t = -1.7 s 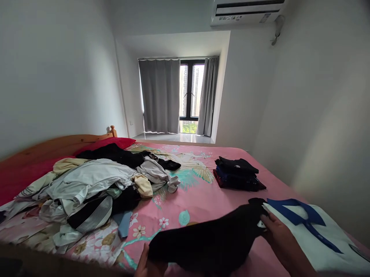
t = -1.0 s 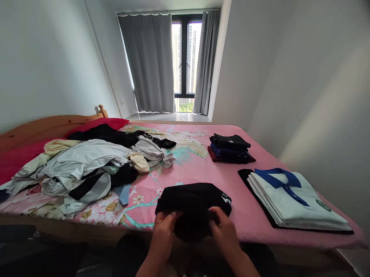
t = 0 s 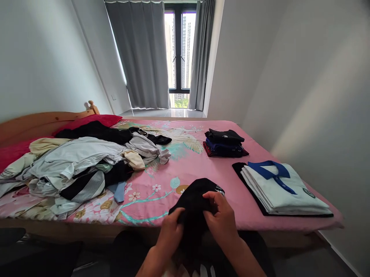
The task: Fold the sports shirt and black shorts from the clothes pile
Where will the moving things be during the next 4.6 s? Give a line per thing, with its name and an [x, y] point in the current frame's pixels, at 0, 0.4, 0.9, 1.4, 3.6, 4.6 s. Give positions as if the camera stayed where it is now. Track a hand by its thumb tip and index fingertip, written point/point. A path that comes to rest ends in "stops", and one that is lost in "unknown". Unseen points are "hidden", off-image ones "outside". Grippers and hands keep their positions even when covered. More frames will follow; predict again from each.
black shorts with white lettering: [195, 206] [195, 205] [205, 218] [197, 212] [182, 143] [184, 188]
left hand: [181, 222]/[188, 209] [152, 203]/[161, 186] [167, 205]/[173, 204] [170, 201]/[180, 192] unknown
right hand: [211, 210]/[205, 196] [233, 198]/[231, 191] [242, 192]/[232, 177] [232, 180]/[220, 171] [224, 119]/[221, 121] [220, 215]/[212, 205]

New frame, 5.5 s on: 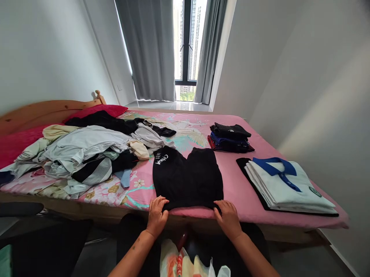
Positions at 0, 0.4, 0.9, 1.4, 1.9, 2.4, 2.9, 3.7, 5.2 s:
black shorts with white lettering: [188, 180] [188, 179] [189, 180] [189, 180] [190, 176] [218, 199] [191, 186] [184, 199] [182, 200]
left hand: [165, 209]/[169, 202] [167, 204]/[174, 195] [167, 207]/[174, 201] [167, 210]/[171, 201] [161, 190]/[165, 183] [144, 115]/[139, 131] [169, 150]/[170, 159] [182, 194]/[182, 196] [182, 203]/[187, 200]
right hand: [216, 208]/[214, 202] [214, 198]/[206, 195] [220, 202]/[211, 194] [222, 211]/[214, 198] [230, 190]/[228, 184] [275, 118]/[265, 124] [218, 155]/[218, 157] [187, 202]/[185, 191] [193, 209]/[189, 205]

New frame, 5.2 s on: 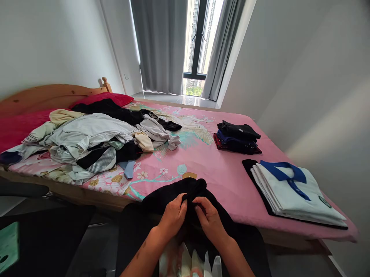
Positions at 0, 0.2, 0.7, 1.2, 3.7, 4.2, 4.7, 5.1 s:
black shorts with white lettering: [186, 196] [186, 196] [184, 196] [189, 207] [247, 175] [235, 169] [243, 173] [199, 151]
left hand: [187, 200]/[192, 197] [187, 203]/[192, 196] [191, 215]/[198, 200] [216, 242]/[225, 230] [179, 177]/[181, 185] [169, 173]/[170, 180] [164, 177]/[170, 176] [163, 167]/[166, 168]
right hand: [198, 207]/[193, 202] [199, 207]/[193, 202] [209, 198]/[204, 199] [216, 190]/[211, 191] unknown

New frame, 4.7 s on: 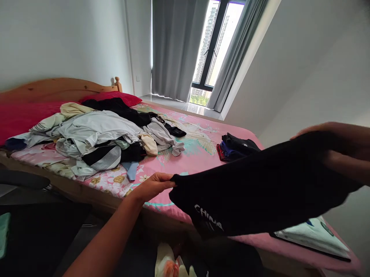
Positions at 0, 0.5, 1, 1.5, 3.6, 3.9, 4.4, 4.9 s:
black shorts with white lettering: [260, 191] [209, 162] [194, 193] [193, 193] [195, 192] [213, 202] [208, 180] [199, 198]
left hand: [176, 184]/[180, 184] [171, 173]/[174, 174] [168, 217]/[171, 211] unknown
right hand: [302, 149]/[290, 140] [252, 174]/[243, 166] [237, 207]/[234, 207] [227, 199]/[227, 203] [227, 195]/[226, 198] [255, 194]/[250, 192] [248, 186]/[243, 185] [235, 198]/[234, 201]

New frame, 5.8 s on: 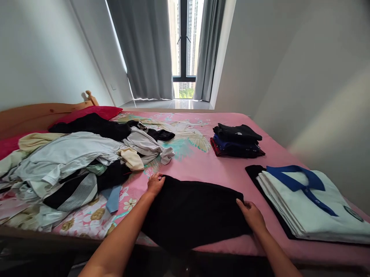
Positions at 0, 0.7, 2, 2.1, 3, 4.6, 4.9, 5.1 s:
black shorts with white lettering: [195, 213] [195, 216] [192, 213] [193, 213] [193, 213] [213, 196] [195, 175] [192, 189]
left hand: [164, 177]/[163, 177] [157, 187]/[158, 184] [162, 179]/[163, 179] [164, 184]/[163, 185] [161, 183]/[163, 182] [137, 181]/[136, 177] [136, 174]/[136, 170] [138, 203]/[141, 200]
right hand: [237, 199]/[241, 203] [237, 199]/[241, 203] [236, 198]/[241, 201] [236, 198]/[241, 202] [233, 197]/[240, 192] unknown

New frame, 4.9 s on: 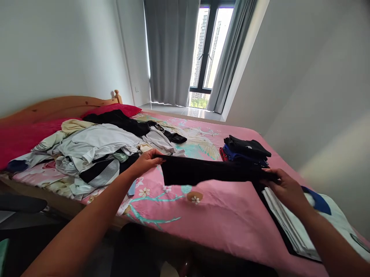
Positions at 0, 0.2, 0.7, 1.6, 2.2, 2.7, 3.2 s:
black shorts with white lettering: [211, 171] [205, 185] [201, 202] [204, 200] stops
left hand: [165, 161]/[163, 159] [159, 187]/[161, 185] [156, 206]/[165, 202] [179, 191]/[181, 183] [195, 188]/[194, 179] [180, 196]/[180, 183] [183, 200]/[185, 190]
right hand: [263, 180]/[264, 174] [256, 208]/[251, 200] [245, 221]/[241, 214] [215, 215]/[215, 206] [213, 225]/[210, 228] [229, 206]/[233, 197] [244, 211]/[246, 220]

